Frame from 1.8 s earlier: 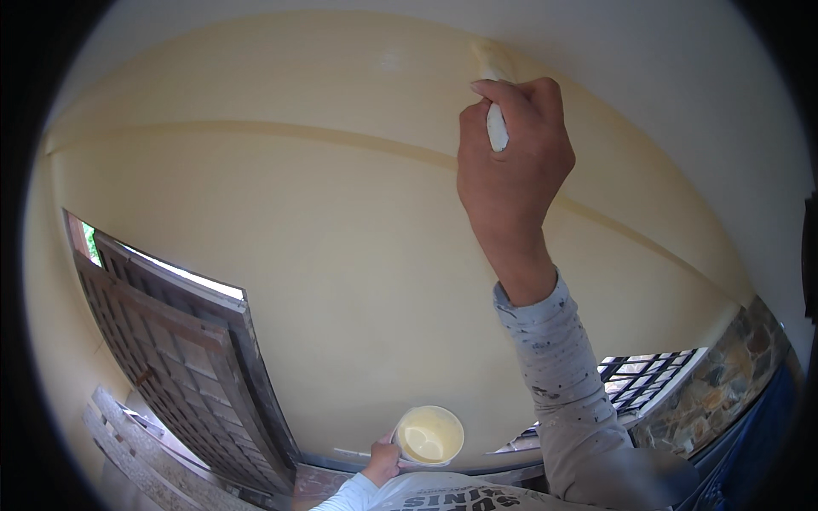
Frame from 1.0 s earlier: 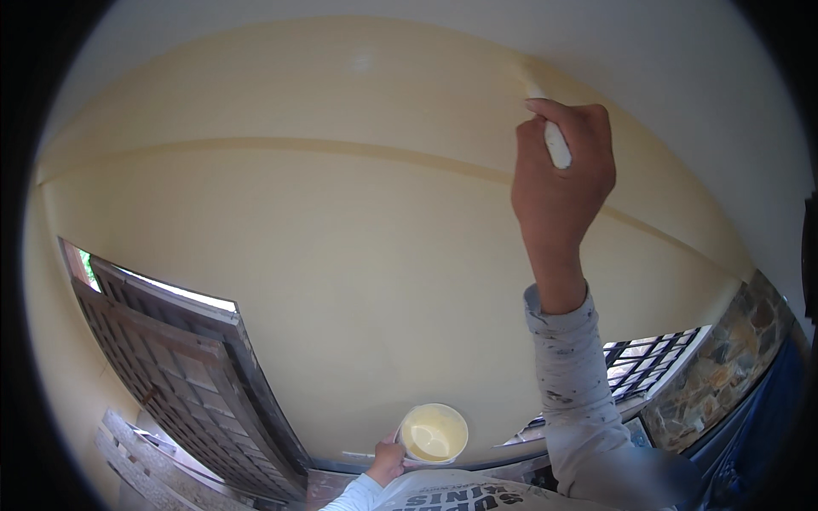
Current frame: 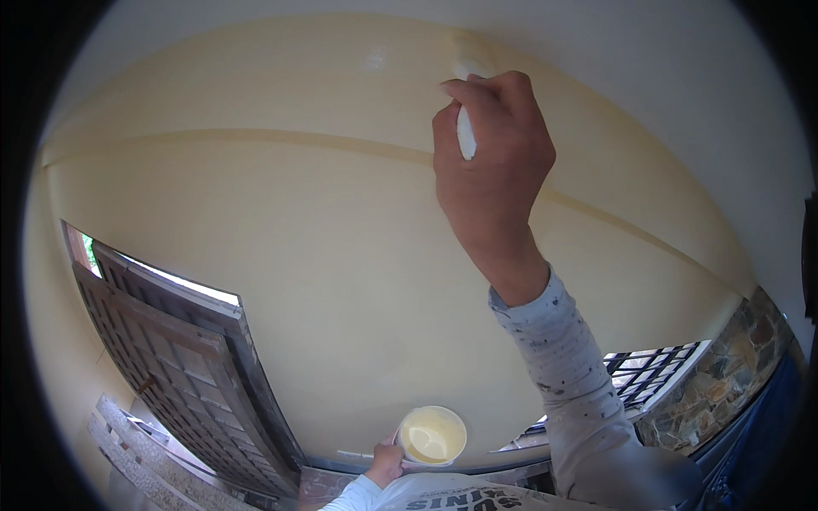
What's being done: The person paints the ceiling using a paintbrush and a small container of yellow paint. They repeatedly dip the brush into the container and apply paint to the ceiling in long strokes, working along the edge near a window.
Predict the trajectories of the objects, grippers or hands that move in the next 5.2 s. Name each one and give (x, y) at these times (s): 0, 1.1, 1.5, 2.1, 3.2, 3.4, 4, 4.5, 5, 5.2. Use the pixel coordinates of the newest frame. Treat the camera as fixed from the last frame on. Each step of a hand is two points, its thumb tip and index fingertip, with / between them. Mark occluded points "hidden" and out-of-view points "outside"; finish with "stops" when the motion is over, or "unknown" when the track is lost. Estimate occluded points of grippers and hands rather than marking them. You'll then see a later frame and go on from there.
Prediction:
white-handled paintbrush: (468, 84) (574, 122) (453, 103) (468, 85) (557, 115) (578, 123) (585, 149) (541, 129) (671, 199) (679, 235)
right hand: (450, 111)/(451, 91) (566, 140)/(564, 120) (444, 127)/(435, 107) (449, 113)/(449, 94) (549, 132)/(544, 115) (569, 142)/(566, 124) (578, 167)/(589, 146) (512, 149)/(528, 127) (670, 204)/(672, 197) (690, 257)/(687, 243)

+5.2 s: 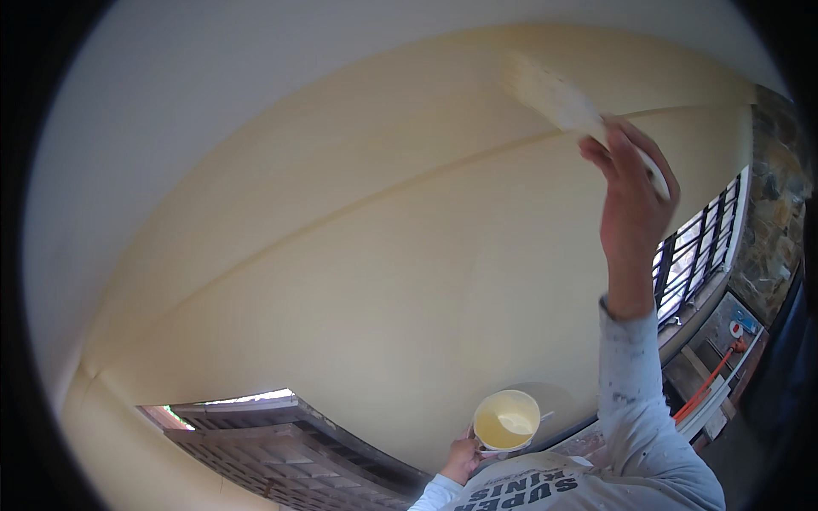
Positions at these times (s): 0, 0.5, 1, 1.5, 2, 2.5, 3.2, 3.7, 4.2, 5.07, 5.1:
white-handled paintbrush: (585, 118) (677, 344) (687, 399) (611, 406) (604, 399) (630, 418) (662, 200) (544, 75) (454, 125) (476, 145) (489, 140)
small pail of yellow paint: (506, 422) (524, 420) (584, 416) (611, 409) (606, 405) (588, 407) (567, 409) (564, 401) (560, 406) (552, 410) (550, 411)
left hand: (481, 444)/(481, 423) (496, 432)/(496, 418) (563, 420)/(571, 405) (585, 416)/(595, 396) (577, 416)/(584, 395) (562, 407)/(563, 395) (538, 418)/(541, 401) (536, 419)/(540, 394) (529, 426)/(535, 398) (521, 428)/(527, 403) (521, 429)/(526, 406)
right hand: (617, 134)/(606, 118) (695, 360)/(691, 350) (700, 409)/(698, 405) (614, 410)/(615, 405) (609, 396)/(609, 398) (652, 415)/(647, 416) (703, 233)/(695, 212) (586, 79)/(581, 69) (468, 141)/(459, 119) (474, 167)/(458, 147) (495, 157)/(483, 136)

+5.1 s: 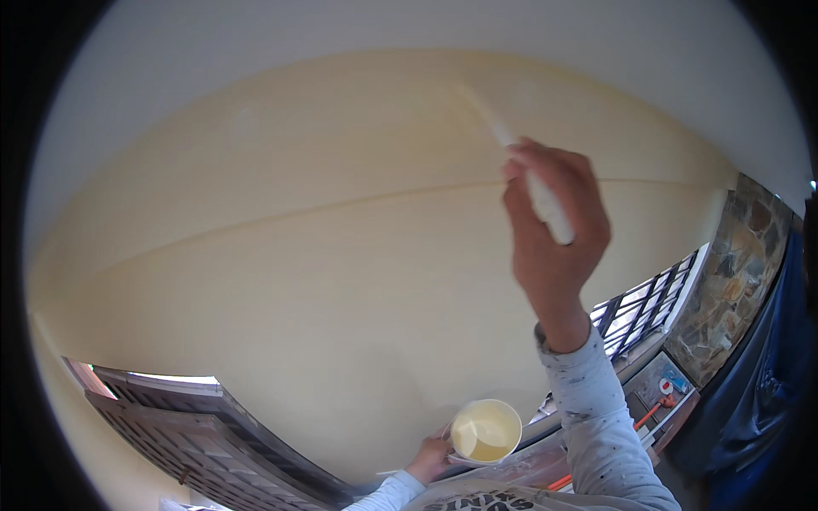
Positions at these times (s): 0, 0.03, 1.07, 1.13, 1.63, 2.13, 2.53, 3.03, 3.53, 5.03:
white-handled paintbrush: (515, 153) (527, 153) (426, 124) (433, 120) (418, 125) (374, 124) (416, 108) (459, 102) (544, 108) (486, 106)
right hand: (501, 175)/(501, 149) (524, 170)/(526, 147) (447, 143)/(425, 120) (447, 139)/(424, 117) (432, 142)/(409, 122) (375, 146)/(370, 134) (420, 123)/(411, 107) (462, 116)/(457, 100) (547, 121)/(543, 104) (494, 122)/(486, 104)

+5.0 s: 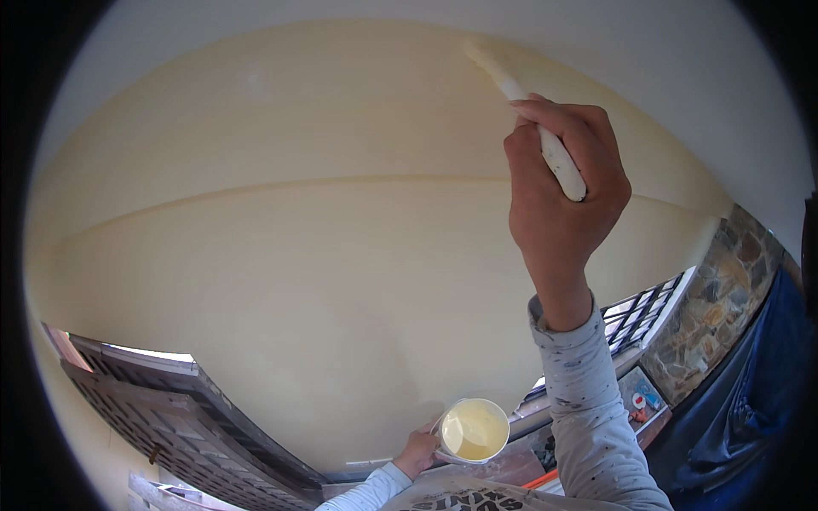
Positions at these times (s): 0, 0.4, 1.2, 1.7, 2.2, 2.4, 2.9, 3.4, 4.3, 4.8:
white-handled paintbrush: (523, 110) (578, 124) (437, 126) (484, 110) (528, 114) (544, 116) (592, 132) (594, 151) (591, 134) (616, 142)
right hand: (527, 128)/(523, 108) (576, 138)/(576, 122) (444, 149)/(434, 131) (484, 129)/(482, 115) (528, 130)/(525, 114) (546, 133)/(542, 114) (592, 145)/(593, 127) (590, 167)/(595, 147) (586, 150)/(590, 138) (611, 156)/(614, 143)

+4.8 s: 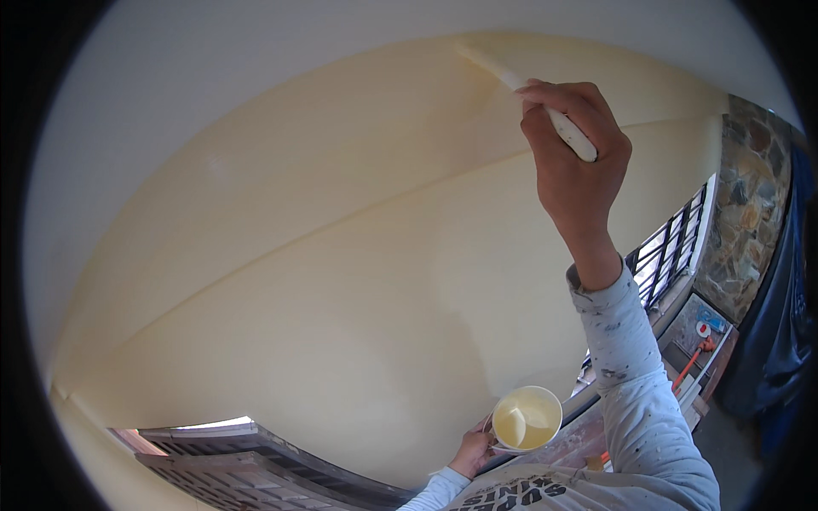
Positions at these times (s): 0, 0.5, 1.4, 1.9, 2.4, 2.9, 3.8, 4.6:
white-handled paintbrush: (528, 95) (572, 87) (508, 110) (556, 92) (599, 86) (546, 105) (614, 102) (648, 396)
small pail of yellow paint: (527, 419) (528, 420) (529, 417) (527, 417) (527, 416) (528, 418) (517, 416) (498, 415)
left hand: (495, 442)/(500, 412) (497, 439)/(500, 412) (500, 434)/(501, 412) (499, 435)/(500, 411) (501, 429)/(503, 410) (502, 427)/(503, 409) (487, 436)/(490, 412) (470, 427)/(473, 408)
right hand: (531, 112)/(525, 97) (577, 99)/(570, 86) (524, 129)/(509, 118) (562, 108)/(554, 94) (604, 99)/(599, 88) (558, 119)/(558, 102) (620, 105)/(616, 96) (661, 411)/(659, 405)

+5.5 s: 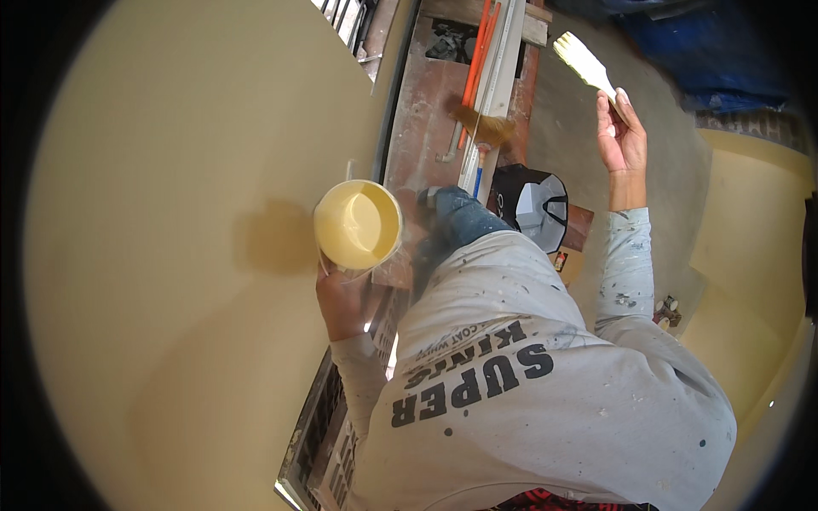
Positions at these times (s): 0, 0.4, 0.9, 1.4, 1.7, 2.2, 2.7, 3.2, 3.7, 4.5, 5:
white-handled paintbrush: (593, 74) (604, 110) (619, 110) (597, 72) (606, 67) (582, 25) (491, 68) (453, 70) (504, 46) hidden hidden
small pail of yellow paint: (358, 226) (354, 219) (353, 225) (375, 235) (397, 202) (433, 170) (470, 82) (455, 72) (442, 90) (425, 104) (423, 116)
left hand: (359, 261)/(345, 242) (338, 262)/(324, 226) (338, 263)/(325, 234) (378, 270)/(356, 251) (401, 246)/(376, 223) (446, 217)/(408, 193) (466, 123)/(431, 98) (446, 112)/(415, 100) (430, 131)/(404, 116) (430, 154)/(392, 139) (440, 172)/(392, 154)
right hand: (623, 99)/(615, 90) (629, 137)/(624, 126) (645, 142)/(638, 128) (629, 102)/(622, 89) (633, 88)/(627, 78) (614, 29)/(601, 22) (501, 64)/(490, 59) (446, 77)/(439, 73) (520, 27)/(511, 25) unknown

